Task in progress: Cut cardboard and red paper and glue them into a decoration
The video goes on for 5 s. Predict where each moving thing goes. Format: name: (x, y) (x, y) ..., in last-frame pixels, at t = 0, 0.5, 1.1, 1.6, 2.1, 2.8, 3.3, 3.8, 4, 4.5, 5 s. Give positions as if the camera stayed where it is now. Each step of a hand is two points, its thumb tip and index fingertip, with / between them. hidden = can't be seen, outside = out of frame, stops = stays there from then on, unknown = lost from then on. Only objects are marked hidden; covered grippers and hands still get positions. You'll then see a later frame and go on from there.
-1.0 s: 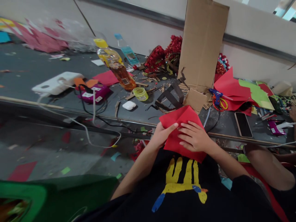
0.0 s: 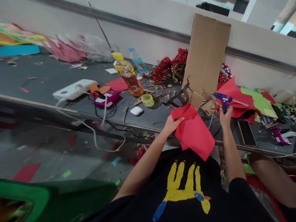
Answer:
red paper sheet glued to a cardboard frame: (192, 128) (194, 130) (193, 133) (193, 132) (193, 132) (192, 131) (193, 129) (192, 128) (192, 127) (194, 123) (203, 117)
blue hot glue gun: (218, 108) (215, 114) (212, 116) (212, 114) (213, 114) (212, 115) (214, 113) (222, 109) (225, 108) (227, 108) hidden
left hand: (185, 118)/(182, 115) (186, 119)/(183, 116) (188, 121)/(185, 117) (188, 121)/(185, 116) (187, 120)/(184, 117) (186, 119)/(183, 116) (186, 118)/(183, 115) (181, 113)/(181, 114) (181, 114)/(180, 114) stops

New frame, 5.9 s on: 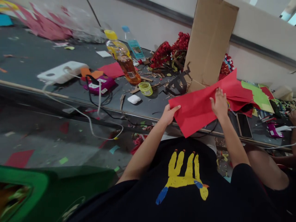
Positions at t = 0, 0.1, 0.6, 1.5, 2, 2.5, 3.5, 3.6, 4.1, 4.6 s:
red paper sheet glued to a cardboard frame: (197, 109) (198, 109) (197, 110) (195, 103) (190, 103) (193, 105) (193, 103) (193, 106) (196, 106) (197, 109)
right hand: (209, 98)/(213, 89) (214, 99)/(219, 88) (202, 99)/(205, 90) (214, 96)/(219, 84) (195, 99)/(197, 89) (178, 115)/(176, 102) (187, 106)/(185, 96) (193, 100)/(192, 90) (182, 116)/(179, 104) (200, 96)/(203, 84)

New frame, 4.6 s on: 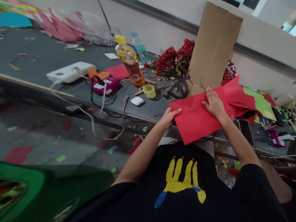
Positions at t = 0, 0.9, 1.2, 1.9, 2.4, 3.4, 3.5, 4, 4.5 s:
red paper sheet glued to a cardboard frame: (198, 113) (198, 111) (198, 106) (190, 107) (183, 109) (180, 108) (181, 111) (176, 117) (177, 124)
right hand: (202, 101)/(205, 89) (203, 101)/(206, 88) (225, 101)/(232, 88) (239, 123)/(238, 116) (227, 131)/(224, 128) (197, 145)/(190, 147) (199, 144)/(193, 146) (213, 145)/(210, 136) (201, 162)/(199, 157)

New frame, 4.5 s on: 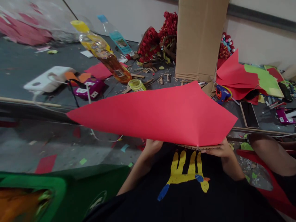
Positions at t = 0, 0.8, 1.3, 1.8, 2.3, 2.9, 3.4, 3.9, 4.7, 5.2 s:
red paper sheet glued to a cardboard frame: (171, 117) (190, 102) (165, 96) (171, 99) (175, 101) (176, 98) (175, 99) (176, 97) (178, 97) (178, 98)
blue hot glue gun: (222, 93) (222, 93) (222, 93) (222, 93) (222, 93) (222, 93) (224, 93) (227, 99) (212, 100) (213, 101)
left hand: (166, 133)/(165, 132) (170, 128)/(169, 125) (164, 130)/(157, 125) (147, 109)/(82, 75) (160, 109)/(156, 110) (160, 93)/(159, 93) (155, 95)/(156, 98) (156, 94)/(160, 97) (161, 93)/(162, 97) (161, 94)/(162, 98)
right hand: (202, 154)/(199, 149) (201, 142)/(194, 133) (200, 132)/(191, 128) unknown

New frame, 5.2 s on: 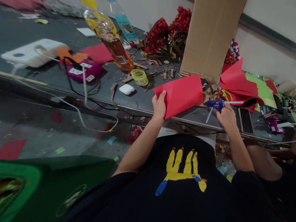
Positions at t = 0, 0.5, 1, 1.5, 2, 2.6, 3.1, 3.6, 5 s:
red paper sheet glued to a cardboard frame: (181, 96) (181, 95) (181, 95) (181, 95) (181, 95) (181, 95) (181, 95) (184, 98) (191, 116)
blue hot glue gun: (216, 104) (218, 106) (211, 104) (211, 102) (213, 104) (214, 102) (218, 104) (228, 104) (229, 101)
left hand: (166, 89)/(166, 94) (165, 89)/(165, 93) (165, 89)/(165, 93) (165, 89)/(165, 93) (165, 89)/(165, 93) (165, 89)/(165, 93) (165, 89)/(164, 93) (172, 94)/(173, 97) (209, 118)/(205, 104)
right hand: (218, 110)/(218, 105) (220, 112)/(220, 107) (216, 109)/(214, 102) (217, 108)/(214, 100) (218, 110)/(217, 104) (216, 108)/(216, 102) (218, 109)/(220, 104) (226, 108)/(229, 103) (225, 105)/(227, 102)

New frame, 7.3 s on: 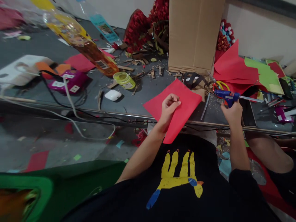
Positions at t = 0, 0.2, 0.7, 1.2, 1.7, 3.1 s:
red paper sheet glued to a cardboard frame: (177, 106) (175, 106) (174, 105) (174, 105) (182, 113) (190, 116)
blue hot glue gun: (228, 97) (221, 101) (215, 101) (217, 102) (231, 96) (229, 95)
left hand: (183, 102)/(175, 103) (177, 99)/(171, 101) unknown
right hand: (222, 103)/(230, 97) (220, 108)/(224, 102) (217, 108)/(220, 100) (219, 110)/(221, 103) (225, 101)/(232, 97) (232, 95)/(231, 99)

